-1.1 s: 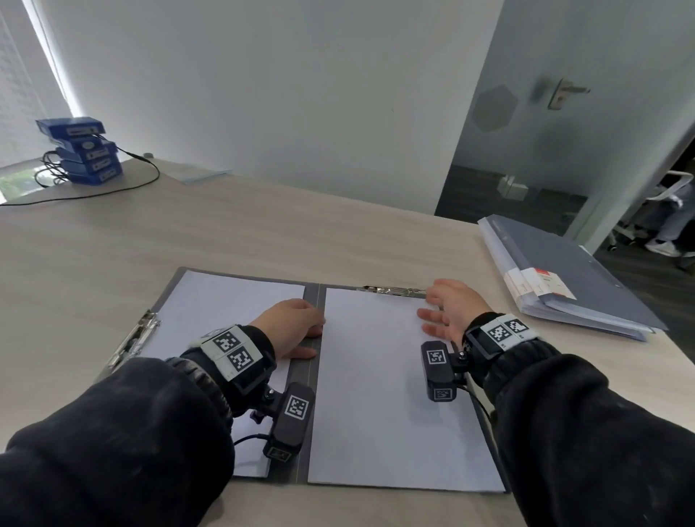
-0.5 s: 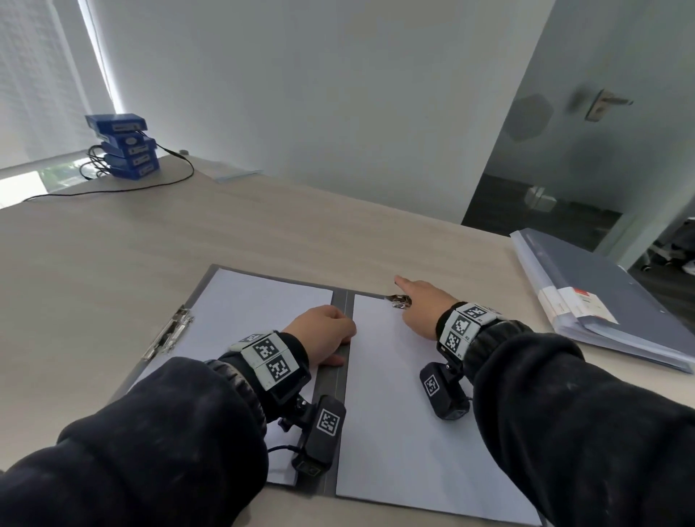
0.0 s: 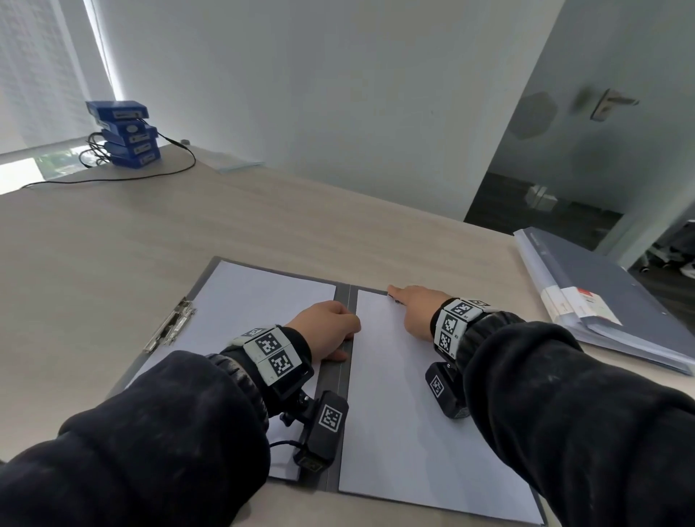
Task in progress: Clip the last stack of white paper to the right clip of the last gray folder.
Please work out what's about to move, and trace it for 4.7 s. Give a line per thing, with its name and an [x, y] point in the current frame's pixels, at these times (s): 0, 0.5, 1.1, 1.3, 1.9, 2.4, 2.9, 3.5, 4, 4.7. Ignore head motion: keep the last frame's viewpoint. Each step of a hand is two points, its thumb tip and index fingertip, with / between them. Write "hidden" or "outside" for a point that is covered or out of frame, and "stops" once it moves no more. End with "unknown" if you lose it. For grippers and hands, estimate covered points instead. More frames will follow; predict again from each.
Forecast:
gray folder with white paper: [337, 380] [337, 380] [337, 380] [337, 380] [337, 380] [278, 342] [379, 323] [384, 329] [436, 277] [614, 252]
left hand: [358, 322]/[357, 326] [359, 325]/[358, 329] [370, 334]/[366, 336] [333, 335]/[338, 336] [106, 365]/[102, 352] [107, 239]/[118, 204] [349, 355]/[328, 311] [336, 342]/[320, 300] [443, 313]/[446, 282] [565, 321]/[569, 318]
right hand: [418, 314]/[392, 285] [419, 316]/[394, 285] [466, 395]/[454, 368] [443, 428]/[449, 368] [376, 391]/[397, 341] [379, 371]/[396, 343] [466, 296]/[443, 318] [462, 385]/[465, 394] [502, 391]/[496, 317] outside

